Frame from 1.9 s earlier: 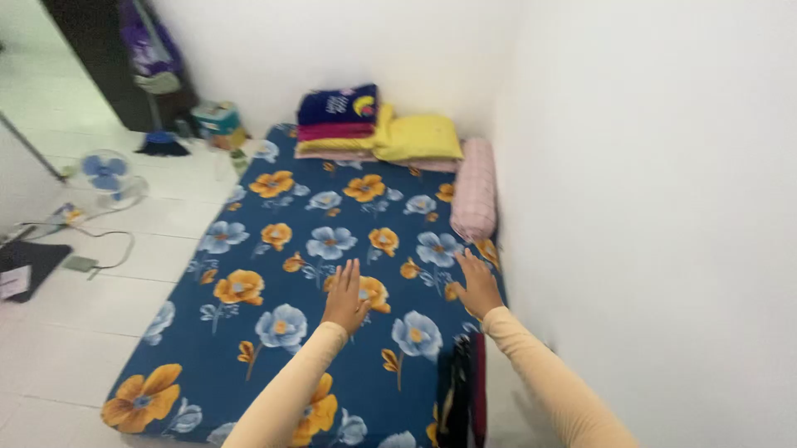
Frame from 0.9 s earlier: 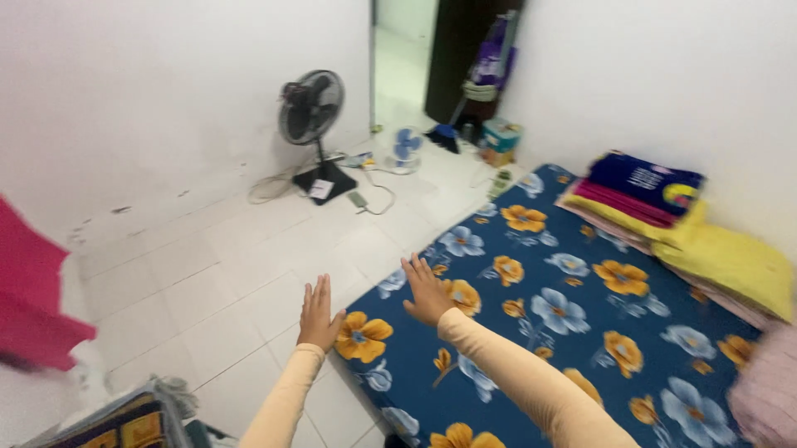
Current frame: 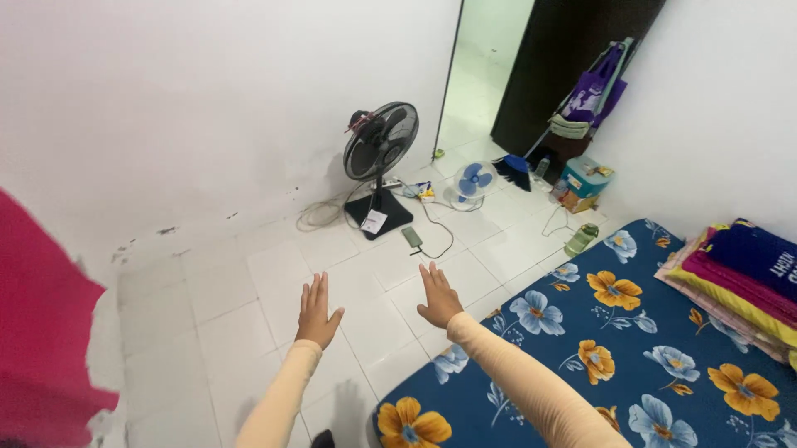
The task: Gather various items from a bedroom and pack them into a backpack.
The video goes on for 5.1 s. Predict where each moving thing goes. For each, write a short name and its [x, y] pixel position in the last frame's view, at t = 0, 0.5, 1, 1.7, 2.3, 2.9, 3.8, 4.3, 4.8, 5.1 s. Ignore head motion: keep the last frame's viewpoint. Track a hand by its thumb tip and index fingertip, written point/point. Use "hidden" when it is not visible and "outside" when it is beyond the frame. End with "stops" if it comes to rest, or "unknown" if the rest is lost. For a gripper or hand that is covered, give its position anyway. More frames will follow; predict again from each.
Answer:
left hand: [342, 310]/[324, 273] [330, 238]/[324, 205] [383, 182]/[381, 154] [456, 147]/[456, 126] [520, 118]/[525, 100] [562, 112]/[563, 98] [597, 103]/[603, 93] [586, 135]/[591, 128] [578, 186]/[584, 182] [580, 219]/[587, 217]
right hand: [420, 309]/[422, 264] [396, 252]/[409, 215] [432, 199]/[453, 174] [500, 169]/[523, 148] [563, 152]/[590, 138] [612, 137]/[635, 124] [633, 117]/[655, 108] [611, 156]/[632, 150] [586, 214]/[598, 215] [586, 232]/[599, 238]

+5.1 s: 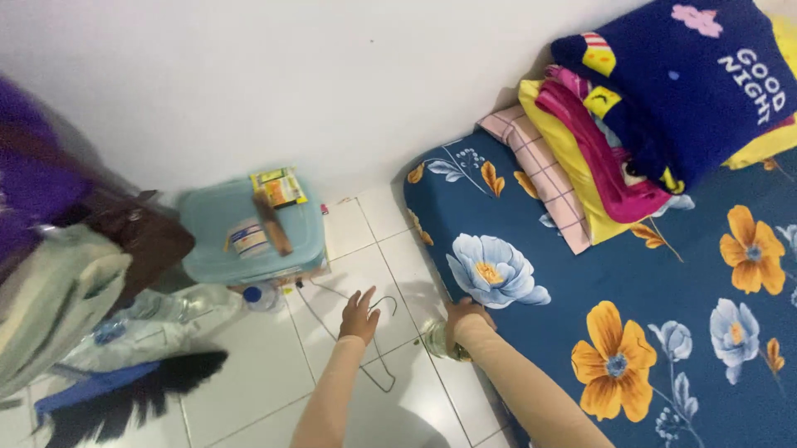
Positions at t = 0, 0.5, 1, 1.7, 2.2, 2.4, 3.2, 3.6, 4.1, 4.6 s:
green water bottle: [441, 339] [446, 335] [454, 340] [586, 182] [531, 146] [517, 144] [523, 142] stops
wire clothes hanger: [341, 317] [347, 328] [347, 308] [475, 89] [499, 88] [504, 80] [555, 21] outside hidden hidden
left hand: [378, 311]/[372, 286] [380, 312]/[383, 300] [385, 313]/[382, 310] [493, 157]/[502, 159] [515, 126]/[512, 133] [524, 111]/[518, 123] outside/[530, 30] outside unknown
right hand: [453, 350]/[453, 306] [441, 319]/[446, 291] [461, 344]/[464, 310] [626, 179]/[631, 121] [550, 141]/[549, 103] [531, 141]/[528, 106] [607, 100]/[555, 61] [505, 35]/outside outside unknown

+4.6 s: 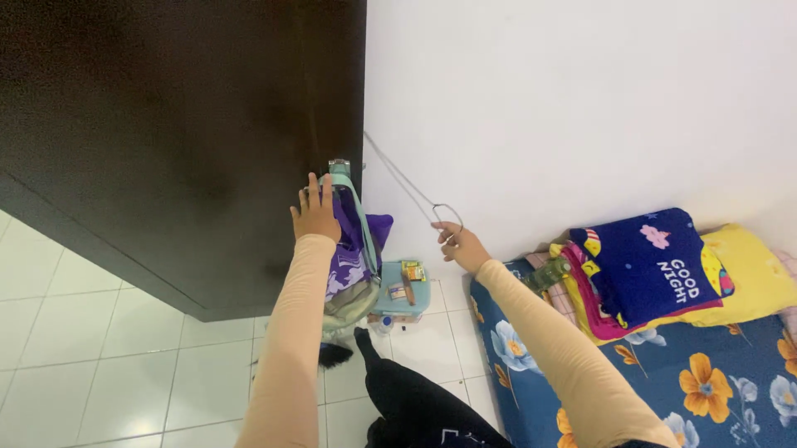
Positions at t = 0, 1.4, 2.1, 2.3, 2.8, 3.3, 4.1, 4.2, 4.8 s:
wire clothes hanger: [417, 193] [433, 180] [456, 176] [463, 172] [473, 187] [455, 206] [294, 421] [269, 441] outside
left hand: [332, 218]/[325, 173] [345, 228]/[330, 173] [369, 214]/[344, 172] [388, 215]/[385, 173] [417, 225]/[419, 181] [396, 253]/[382, 214] outside outside outside
right hand: [444, 249]/[433, 225] [450, 242]/[443, 217] [470, 238]/[467, 213] [476, 238]/[473, 211] [487, 250]/[484, 223] [477, 260]/[473, 237] [371, 403]/[354, 402] [344, 431]/[330, 428] outside

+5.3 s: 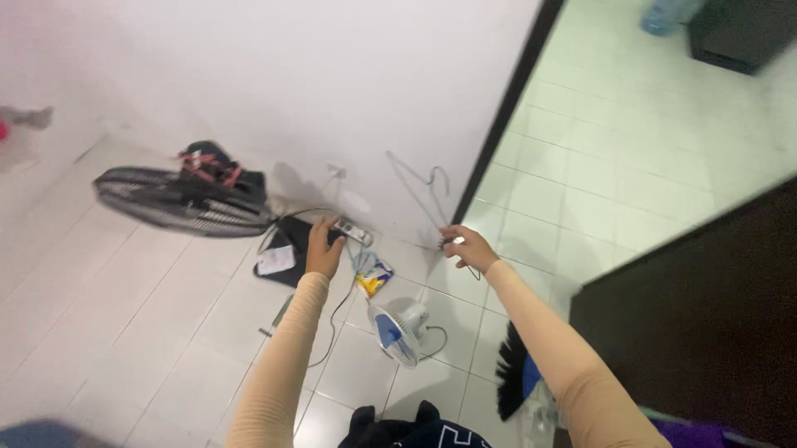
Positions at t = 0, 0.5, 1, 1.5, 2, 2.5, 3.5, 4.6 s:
wire clothes hanger: [430, 203] [375, 214] [313, 258] [345, 236] [573, 388] outside hidden hidden
left hand: [343, 240]/[337, 216] [268, 296]/[256, 277] [288, 313]/[275, 249] [363, 270]/[388, 271] [509, 397]/[523, 379] [524, 424]/[535, 418] [483, 397]/[493, 391] [108, 317]/[90, 292]
right hand: [445, 247]/[440, 231] [388, 248]/[375, 246] [347, 300]/[337, 299] [398, 333]/[403, 317] outside outside outside [210, 299]/[194, 260]

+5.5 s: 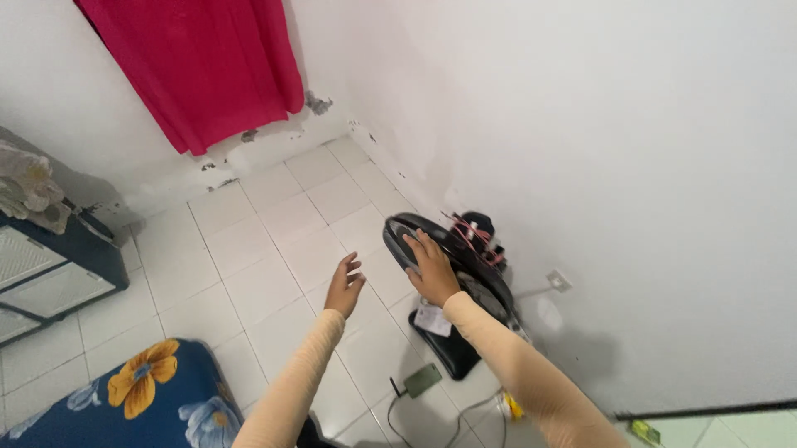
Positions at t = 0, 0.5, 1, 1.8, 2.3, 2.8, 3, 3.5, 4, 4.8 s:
coiled white extension cord: hidden hidden [436, 248] [436, 248] [436, 248] [436, 248] [436, 248] [438, 264] [467, 234] [488, 236]
left hand: [364, 278]/[355, 254] [279, 215]/[279, 200] [325, 165]/[328, 156] [394, 110]/[403, 112] [434, 153]/[446, 152] [443, 191]/[452, 193] [439, 202]/[449, 205] [450, 210]/[457, 214] [451, 179]/[460, 182] [487, 222]/[492, 230]
right hand: [408, 270]/[405, 236] [337, 196]/[344, 169] [382, 162]/[399, 141] [447, 170]/[473, 168] [445, 203]/[462, 209] [430, 233]/[451, 234] [424, 255]/[442, 251] [416, 265]/[424, 261] [455, 226]/[457, 232] [503, 238]/[502, 241]

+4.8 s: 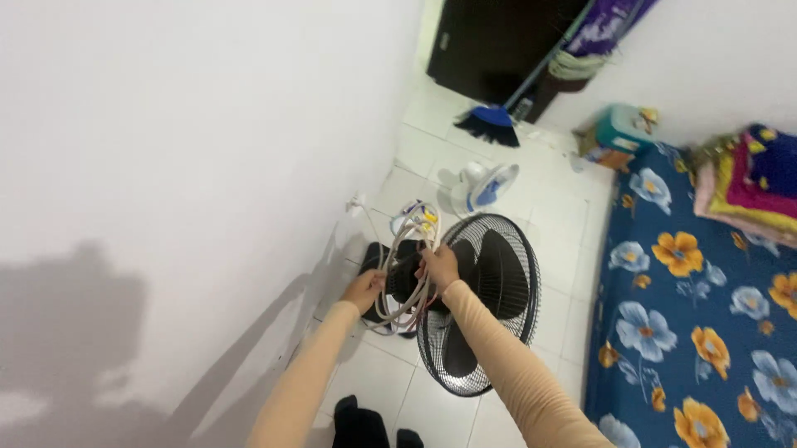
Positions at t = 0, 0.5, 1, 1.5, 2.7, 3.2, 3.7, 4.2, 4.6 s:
coiled white extension cord: [406, 274] [404, 277] [416, 269] [406, 285] [410, 253] stops
left hand: [384, 283]/[386, 274] [405, 282]/[409, 254] [404, 281]/[411, 254] [406, 281]/[411, 252] [590, 268]/[593, 246] [588, 209]/[589, 188] [608, 157]/[606, 137] [580, 158]/[570, 136] [576, 125]/[563, 107]
right hand: [424, 250]/[423, 252] [424, 264]/[424, 261] [446, 236]/[448, 214] [420, 248]/[429, 220] [673, 329]/[686, 302] [688, 262]/[700, 227] [720, 202]/[730, 168] [669, 166]/[666, 134] [655, 110]/[654, 80]

